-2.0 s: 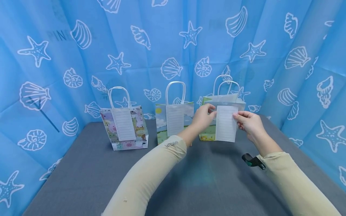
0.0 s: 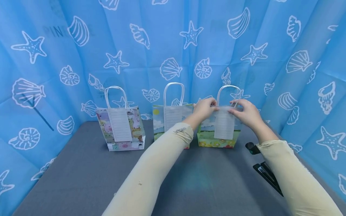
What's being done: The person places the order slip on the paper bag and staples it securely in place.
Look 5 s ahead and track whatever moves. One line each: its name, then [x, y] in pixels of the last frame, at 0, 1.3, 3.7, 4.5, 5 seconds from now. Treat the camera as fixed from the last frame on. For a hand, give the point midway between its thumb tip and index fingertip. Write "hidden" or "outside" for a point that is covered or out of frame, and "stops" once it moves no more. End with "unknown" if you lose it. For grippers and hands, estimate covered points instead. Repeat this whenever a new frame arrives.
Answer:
black stapler: [269, 178] [269, 178] hidden [257, 132] [257, 121]

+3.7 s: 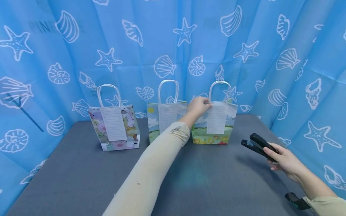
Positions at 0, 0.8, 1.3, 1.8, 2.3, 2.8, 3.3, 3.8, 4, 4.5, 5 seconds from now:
black stapler: hidden [250, 128] [250, 117] [251, 112] [248, 118] [245, 124] [245, 116] [235, 97] [228, 94] [221, 93] [219, 94]

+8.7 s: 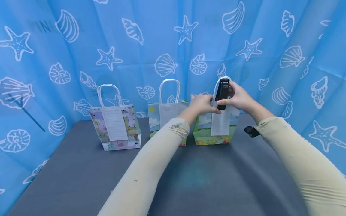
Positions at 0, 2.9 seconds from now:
black stapler: [223, 94] [267, 164]
left hand: [220, 107] [152, 137]
right hand: [223, 91] [278, 164]

